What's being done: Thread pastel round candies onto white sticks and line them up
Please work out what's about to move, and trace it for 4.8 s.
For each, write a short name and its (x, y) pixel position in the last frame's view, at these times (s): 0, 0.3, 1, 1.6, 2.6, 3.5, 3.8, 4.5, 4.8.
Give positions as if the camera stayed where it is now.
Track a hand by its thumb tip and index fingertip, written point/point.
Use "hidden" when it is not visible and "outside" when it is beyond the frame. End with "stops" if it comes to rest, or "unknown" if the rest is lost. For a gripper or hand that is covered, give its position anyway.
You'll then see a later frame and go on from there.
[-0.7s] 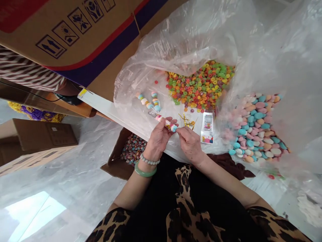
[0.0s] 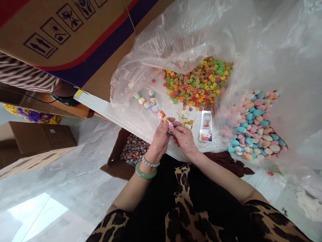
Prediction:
pastel candy skewer: (167, 122) (164, 122) (165, 121) (164, 122) (162, 119) (165, 118) (165, 118) (161, 117) (157, 122)
clear printed candy wrapper: (159, 113) (157, 114) (160, 117) (158, 119) (158, 115) (163, 115) (163, 115) (159, 115) (153, 120)
left hand: (168, 121)/(174, 120) (164, 117)/(170, 119) (169, 126)/(167, 127) (170, 130)/(170, 133) (161, 119)/(166, 119) (169, 128)/(169, 126) (171, 129)/(170, 129) (168, 129)/(168, 131) (168, 132)/(169, 134)
right hand: (171, 128)/(174, 137) (171, 130)/(174, 136) (176, 130)/(177, 134) (174, 129)/(173, 133) (170, 128)/(171, 130) (173, 128)/(174, 129) (173, 129)/(174, 129) (169, 125)/(172, 131) (168, 128)/(170, 132)

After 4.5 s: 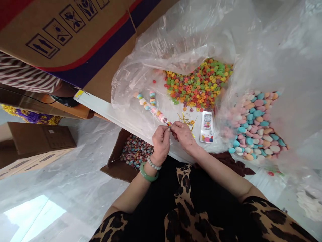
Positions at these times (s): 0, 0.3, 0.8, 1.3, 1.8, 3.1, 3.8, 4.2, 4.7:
pastel candy skewer: (163, 118) (158, 122) (156, 123) (165, 125) (165, 129) (158, 127) (174, 124) (166, 119) (172, 119)
clear printed candy wrapper: (160, 116) (154, 120) (153, 122) (163, 124) (161, 128) (155, 125) (176, 121) (167, 115) (173, 116)
gold twist tie: hidden hidden hidden hidden hidden hidden hidden (185, 119) (169, 129)
left hand: (169, 130)/(170, 132) (169, 133)/(170, 135) (166, 128)/(168, 129) (182, 133)/(181, 132) (180, 127)/(179, 119) (174, 131)/(176, 127) (169, 136)/(169, 141) (165, 129)/(165, 135) (173, 130)/(171, 136)
right hand: (170, 126)/(174, 132) (169, 128)/(171, 132) (174, 138)/(169, 139) (185, 136)/(178, 135) (184, 125)/(183, 130) (171, 136)/(172, 139) (182, 119)/(178, 124) (186, 119)/(183, 122) (173, 131)/(169, 132)

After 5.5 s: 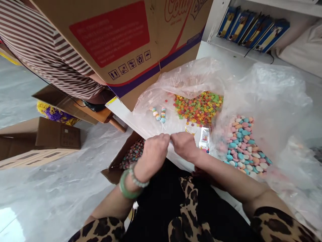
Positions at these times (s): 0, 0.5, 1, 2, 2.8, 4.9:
pastel candy skewer: (169, 145) (162, 158) hidden hidden hidden hidden
clear printed candy wrapper: (169, 145) (161, 160) hidden hidden hidden hidden
pastel candy skewer: (156, 114) (156, 114) (156, 114) (163, 116) (174, 131) hidden
left hand: (167, 142)/(167, 146) (168, 149)/(171, 156) unknown
right hand: (171, 142)/(171, 148) (168, 149)/(171, 151) (159, 141)/(158, 142) (169, 124)/(168, 126) (183, 140)/(183, 144) unknown

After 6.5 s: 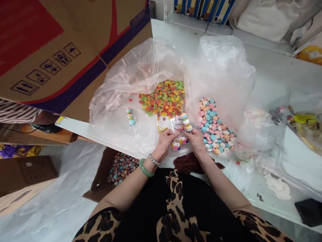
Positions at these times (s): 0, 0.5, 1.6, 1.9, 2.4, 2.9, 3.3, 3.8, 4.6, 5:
pastel candy skewer: (187, 122) (189, 122) (174, 123) (171, 122) (168, 121) (166, 124) (167, 123) (167, 123) (161, 131) (162, 131)
clear printed candy wrapper: (178, 124) (174, 127) (165, 130) (161, 129) (160, 129) (159, 127) (161, 130) (158, 129) (140, 126) (139, 124)
left hand: (180, 132)/(172, 138) (173, 134)/(168, 136) (159, 130)/(159, 131) (151, 126)/(154, 129) (151, 125)/(154, 129) (162, 130)/(162, 131) (155, 125)/(155, 125) (161, 128)/(162, 131) (137, 121)/(141, 125) (140, 122)/(142, 125)
right hand: (183, 133)/(183, 131) (179, 133)/(180, 135) (167, 138)/(171, 133) (164, 135)/(169, 131) (161, 137)/(166, 133) (161, 135)/(162, 132) (164, 133)/(166, 134) (164, 131)/(166, 135) (170, 140)/(168, 142) (171, 140)/(167, 142)

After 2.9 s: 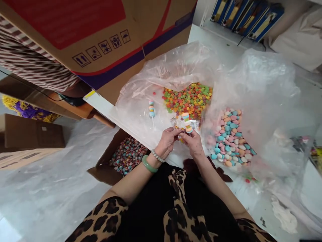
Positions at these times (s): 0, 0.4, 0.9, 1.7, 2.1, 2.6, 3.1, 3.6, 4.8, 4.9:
pastel candy skewer: (187, 124) (188, 123) (188, 123) (182, 129) (182, 130) (179, 130) (179, 131) (177, 131) (175, 131) (173, 130)
clear printed candy wrapper: (180, 125) (180, 128) (178, 127) (162, 119) (163, 117) (166, 118) (167, 119) (166, 117) stops
left hand: (183, 128)/(181, 129) (176, 122)/(176, 122) (182, 127)/(182, 130) (161, 115)/(163, 119) (163, 115)/(165, 119) (173, 120)/(174, 122) (173, 124)/(173, 126) (173, 123)/(174, 126) (174, 125)/(174, 125) (172, 122)/(172, 125)
right hand: (180, 133)/(181, 130) (183, 132)/(183, 133) (183, 130)/(183, 135) (190, 140)/(187, 142) (190, 141)/(185, 141) (185, 140)/(185, 142) (185, 140)/(182, 143) (181, 137)/(181, 138) (178, 136)/(178, 139) (178, 137)/(178, 139)

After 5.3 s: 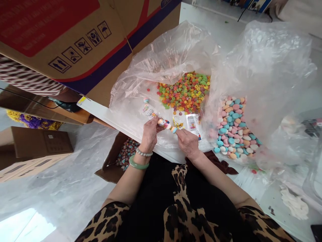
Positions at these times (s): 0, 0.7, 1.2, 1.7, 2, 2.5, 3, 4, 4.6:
pastel candy skewer: (170, 126) (171, 127) (173, 126) (172, 125) (170, 126) (167, 120) (169, 123) stops
clear printed candy wrapper: (155, 117) (159, 119) (163, 118) (164, 118) (159, 116) (161, 111) (158, 114) (164, 113) (164, 114)
left hand: (158, 114)/(162, 120) (166, 118)/(165, 119) (172, 119)/(172, 120) (177, 124)/(175, 123) (167, 118)/(167, 119) (162, 116)/(165, 119) (167, 120)/(166, 123) (167, 119)/(170, 122) (172, 119)/(171, 121)
right hand: (180, 133)/(177, 137) (177, 132)/(177, 132) (178, 129)/(177, 132) (178, 128)/(178, 133) (181, 135)/(180, 136) (175, 133)/(176, 135) (179, 133)/(178, 136) (178, 131)/(178, 132) (174, 128)/(176, 131)

